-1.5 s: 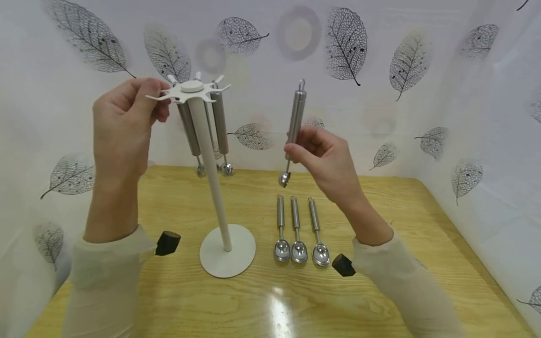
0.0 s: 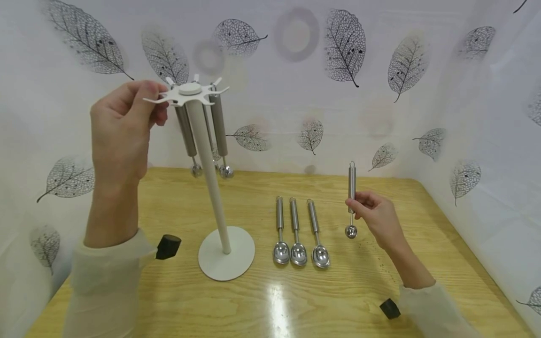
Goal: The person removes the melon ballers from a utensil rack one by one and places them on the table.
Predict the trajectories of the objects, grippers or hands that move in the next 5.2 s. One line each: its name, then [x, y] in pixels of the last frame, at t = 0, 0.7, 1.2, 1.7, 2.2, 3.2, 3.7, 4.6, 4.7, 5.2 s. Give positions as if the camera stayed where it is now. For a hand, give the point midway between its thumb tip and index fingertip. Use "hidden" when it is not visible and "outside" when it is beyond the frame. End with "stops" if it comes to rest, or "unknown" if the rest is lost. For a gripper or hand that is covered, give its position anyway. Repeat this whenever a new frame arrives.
steel melon baller: [352, 198] [347, 214] [346, 218] [344, 222] [341, 226] [334, 231] [334, 232] stops
right hand: [348, 200] [345, 212] [342, 217] [341, 220] [338, 225] [333, 228] [333, 229] [308, 201] [302, 196] [271, 177]

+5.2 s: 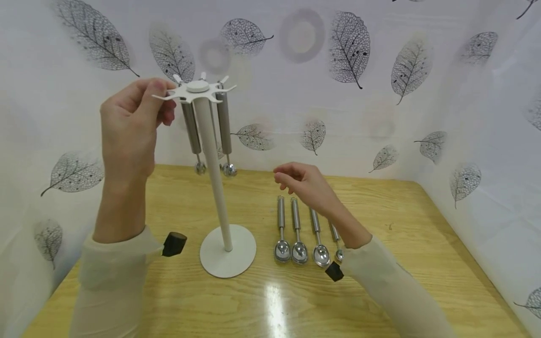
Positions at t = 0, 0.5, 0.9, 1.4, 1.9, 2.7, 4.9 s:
steel melon baller: [225, 130] [225, 130] [225, 130] [225, 130] [223, 129] [264, 121] [356, 192]
right hand: [275, 176] [256, 157] [249, 148] [238, 145] [223, 146] [257, 140] [351, 202]

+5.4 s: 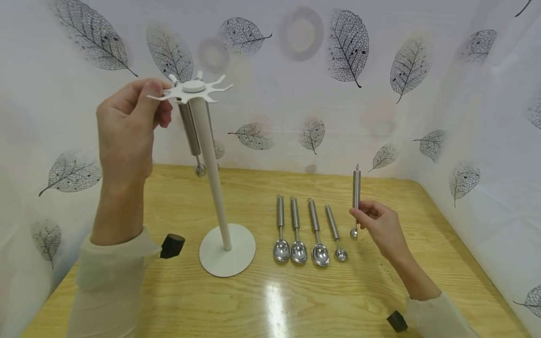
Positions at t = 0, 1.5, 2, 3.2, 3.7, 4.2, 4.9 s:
steel melon baller: [356, 201] [348, 229] [346, 231] [345, 232] [345, 237] stops
right hand: [352, 210] [346, 233] [345, 234] [345, 225] [323, 211] [298, 194] [252, 165]

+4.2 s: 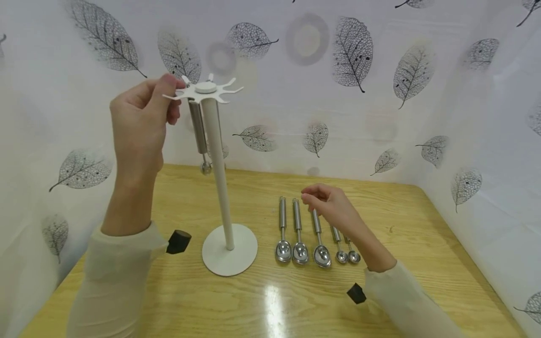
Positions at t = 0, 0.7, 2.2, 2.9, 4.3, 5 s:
steel melon baller: [219, 123] [219, 123] [226, 114] [284, 122] [361, 173] [363, 200]
right hand: [302, 195] [258, 165] [223, 130] [278, 140] [358, 185] [363, 207]

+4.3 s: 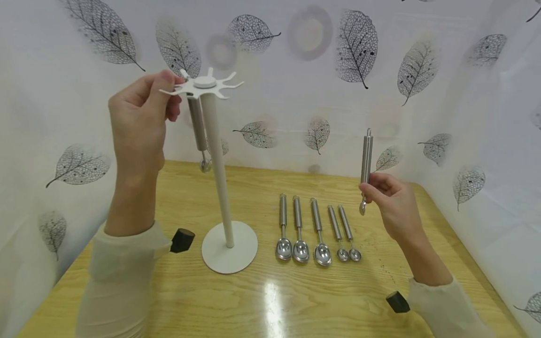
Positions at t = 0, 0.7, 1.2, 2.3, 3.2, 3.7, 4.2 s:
steel melon baller: [365, 172] [366, 199] [367, 208] [368, 222] [367, 229] stops
right hand: [361, 184] [365, 205] [366, 213] [368, 225] [366, 232] stops

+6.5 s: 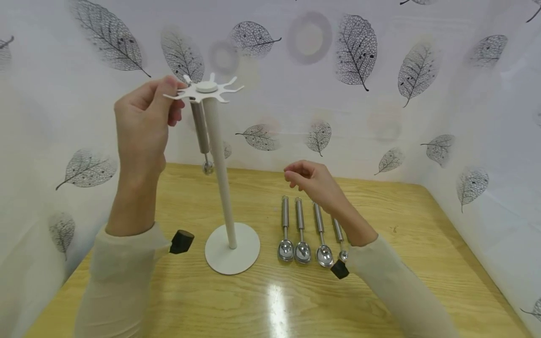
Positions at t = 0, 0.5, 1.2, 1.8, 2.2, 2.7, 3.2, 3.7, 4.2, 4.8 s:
steel melon baller: [201, 131] [201, 131] [206, 125] [216, 119] [221, 115] [241, 116] [271, 127] [316, 142] [358, 156] [391, 180]
left hand: [178, 81] [179, 81] [188, 77] [198, 76] [196, 77] [195, 79] [196, 80] stops
right hand: [285, 174] [251, 152] [229, 131] [217, 128] [216, 128] [237, 121] [267, 134] [312, 148] [352, 163] [384, 185]

